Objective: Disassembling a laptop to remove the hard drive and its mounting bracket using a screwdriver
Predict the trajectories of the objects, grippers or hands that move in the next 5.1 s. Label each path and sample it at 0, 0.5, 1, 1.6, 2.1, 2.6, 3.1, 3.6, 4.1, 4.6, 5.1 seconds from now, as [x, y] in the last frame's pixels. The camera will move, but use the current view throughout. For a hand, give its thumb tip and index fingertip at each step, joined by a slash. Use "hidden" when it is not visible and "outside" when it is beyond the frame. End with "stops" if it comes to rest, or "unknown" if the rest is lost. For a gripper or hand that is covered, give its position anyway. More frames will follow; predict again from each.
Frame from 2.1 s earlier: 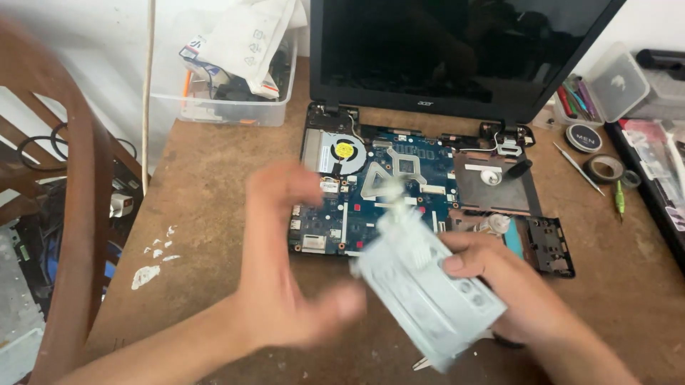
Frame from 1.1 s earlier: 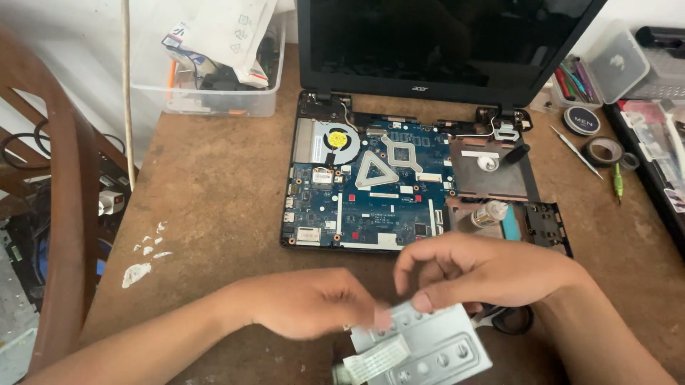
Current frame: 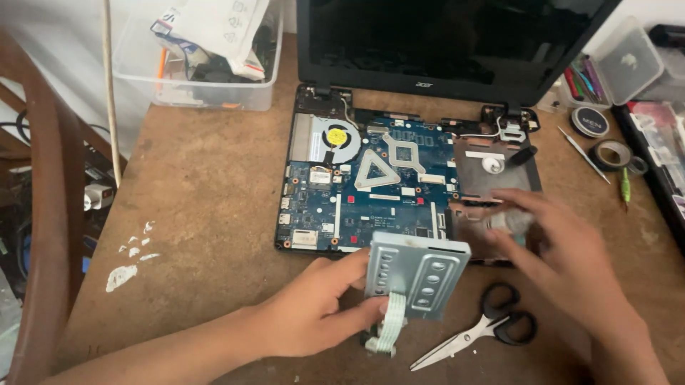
silver metal hard drive bracket: [415, 276] [403, 244] [412, 254] [417, 259] [410, 258] [431, 283] [433, 288] [430, 291] [428, 295] [427, 293] [423, 291]
white ribbon cable with small circuit board: [390, 323] [393, 304] [395, 304] [400, 312] [398, 313] [410, 324] [408, 322] [404, 321] [402, 323] [403, 324] [406, 335]
small clear dropper bottle with yellow label: [507, 222] [453, 283] [453, 283] [452, 282] [454, 285] [465, 307] [471, 329] [472, 346] [471, 348] [473, 346] [512, 299]
left hand: [391, 306]/[409, 273] [377, 286]/[359, 275] [381, 291]/[351, 281] [385, 302]/[388, 264] [392, 303]/[403, 261] [395, 318]/[376, 302] [391, 315]/[396, 298] [387, 312]/[396, 295] [386, 315]/[403, 291] [383, 315]/[397, 293] [391, 332]/[360, 312]
right hand: [492, 240]/[491, 197] [456, 306]/[461, 273] [447, 301]/[449, 266] [453, 299]/[451, 262] [455, 303]/[449, 267] [467, 345]/[443, 278] [485, 340]/[458, 291] [482, 337]/[470, 306] [490, 333]/[468, 309] [488, 340]/[469, 301] [522, 322]/[511, 268]

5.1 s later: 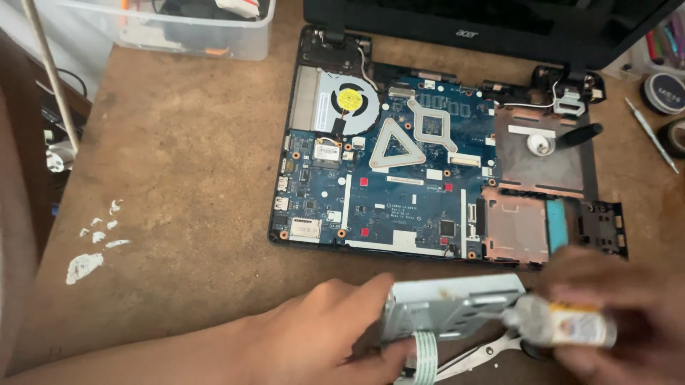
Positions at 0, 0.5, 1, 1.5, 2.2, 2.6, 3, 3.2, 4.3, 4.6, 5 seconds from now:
silver metal hard drive bracket: [449, 305] [417, 265] [418, 291] [420, 296] [416, 362] [448, 318] [447, 322] [467, 302] [518, 269] [510, 271] [482, 291]
white ribbon cable with small circuit board: [425, 357] [408, 339] [407, 359] [410, 361] outside [432, 369] [425, 374] [430, 360] [452, 320] [448, 319] [427, 360]
small clear dropper bottle with yellow label: [562, 324] [559, 218] [570, 208] [538, 218] stops
left hand: [406, 351]/[371, 323] [405, 305]/[433, 257] [407, 323]/[424, 290] [411, 327]/[431, 289] outside/[433, 356] [373, 371]/[425, 345] [360, 337]/[336, 347] [367, 328]/[314, 322] [336, 346]/[352, 299] [402, 360]/[357, 283] outside/[407, 318]
right hand: [568, 350]/[565, 286] [545, 233]/[571, 200] [553, 228]/[585, 190] [584, 240]/[647, 204] [433, 376]/[437, 291] [466, 323]/[474, 260] [464, 337]/[491, 284] [489, 319]/[522, 264] [539, 286]/[613, 261] [520, 287]/[582, 253] [480, 315]/[534, 276]

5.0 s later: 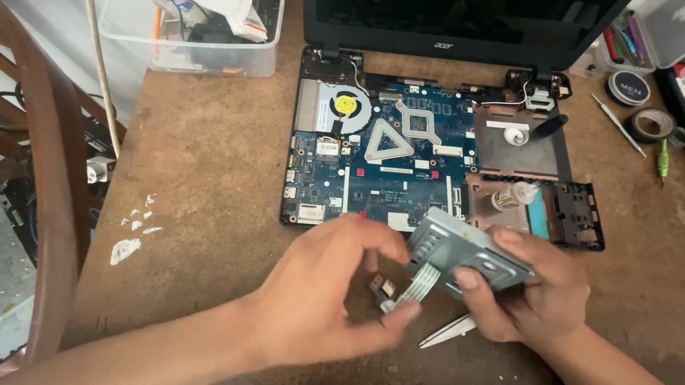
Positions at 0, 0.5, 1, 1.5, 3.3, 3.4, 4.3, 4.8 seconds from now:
silver metal hard drive bracket: [466, 255] [463, 298] [469, 296] [470, 292] [484, 261] [482, 257] [485, 248] [452, 269]
white ribbon cable with small circuit board: [413, 291] [387, 299] [374, 298] [368, 296] [404, 279] [406, 277] [397, 284] [396, 343]
left hand: [418, 313]/[396, 257] [427, 296]/[397, 252] [423, 287]/[398, 247] [422, 290]/[398, 245] [416, 283]/[394, 245] [416, 284]/[394, 244] [411, 291]/[428, 277] [425, 303]/[418, 215]
right hand: [466, 276]/[506, 236] [457, 307]/[507, 313] [471, 307]/[473, 284] [501, 300]/[469, 282] [530, 274]/[498, 264] [477, 284]/[550, 261] [483, 270]/[558, 242] [462, 281]/[501, 223]

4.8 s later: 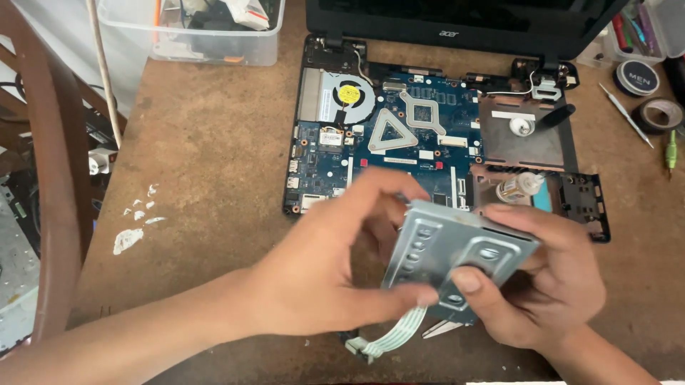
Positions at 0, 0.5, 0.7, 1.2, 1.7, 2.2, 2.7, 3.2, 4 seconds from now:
silver metal hard drive bracket: [455, 260] [431, 270] [433, 267] [420, 270] [440, 251] [440, 253] [442, 260] [427, 250] [435, 264]
white ribbon cable with small circuit board: [398, 333] [402, 338] [405, 336] [397, 343] [377, 319] [369, 320] [365, 281] [362, 242] [359, 264]
left hand: [428, 294]/[422, 205] [409, 301]/[411, 232] [411, 299]/[406, 228] [401, 303]/[410, 213] [411, 276]/[403, 220] [399, 268]/[399, 228] [396, 266]/[394, 225] [384, 245]/[386, 208] [392, 256]/[391, 215]
right hand: [465, 272]/[504, 213] [443, 271]/[464, 214] [441, 268]/[461, 210] [432, 272]/[444, 207] [448, 267]/[499, 216] [442, 279]/[486, 234] [504, 267]/[439, 287] [424, 263]/[496, 278] [416, 278]/[508, 251]

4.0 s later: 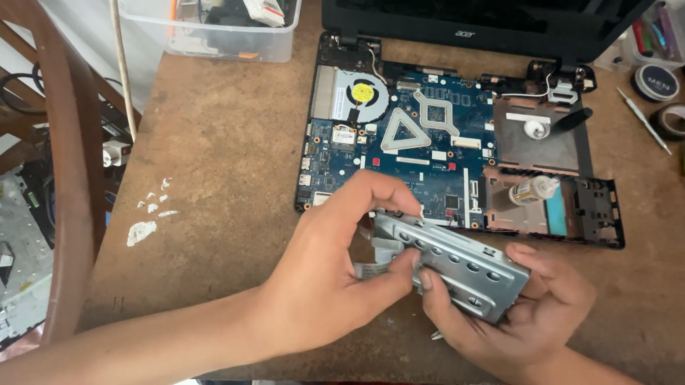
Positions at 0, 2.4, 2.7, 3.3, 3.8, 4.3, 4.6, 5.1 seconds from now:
silver metal hard drive bracket: [452, 265] [473, 267] [471, 265] [471, 263] [470, 259] [472, 257] [473, 257] [516, 220]
white ribbon cable with small circuit board: [377, 262] [389, 256] [385, 257] [378, 262] [379, 263] [377, 262] [376, 263] [387, 278]
left hand: [410, 256]/[410, 214] [419, 249]/[411, 251] [418, 251]/[404, 257] [413, 252]/[397, 262] [417, 253]/[399, 264] [417, 248]/[396, 261] [417, 247]/[395, 262] [418, 269]/[385, 289]
right hand: [429, 279]/[525, 254] [474, 269]/[497, 276] [439, 246]/[491, 263] [446, 248]/[490, 257] [449, 264]/[537, 289] [451, 264]/[541, 279] [453, 264]/[545, 276] [494, 226]/[598, 226]

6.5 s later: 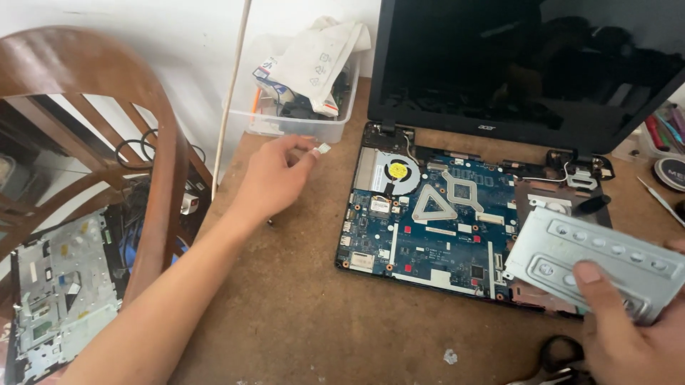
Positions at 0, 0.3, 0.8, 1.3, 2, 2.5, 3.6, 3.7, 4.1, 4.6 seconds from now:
silver metal hard drive bracket: [594, 265] [597, 260] [603, 247] [474, 299] [389, 246] [395, 262] [441, 321] [439, 317] [436, 322] [434, 321]
white ribbon cable with small circuit board: [307, 154] [283, 204] [293, 184] stops
left hand: [315, 152]/[320, 153] [330, 145]/[326, 165] [313, 121]/[333, 133] [456, 327]/[456, 299] [363, 213]/[373, 247] [381, 256]/[374, 259] [427, 346]/[445, 300] [426, 344]/[444, 297] [427, 345]/[445, 301] [419, 345]/[434, 313]
right hand: [589, 267]/[661, 243] [597, 261]/[630, 242] [608, 253]/[650, 212] [483, 309]/[493, 237] [462, 379]/[444, 341] outside/[412, 347] [446, 365]/[426, 301] [446, 362]/[435, 302] [440, 363]/[416, 306] [445, 372]/[441, 315]

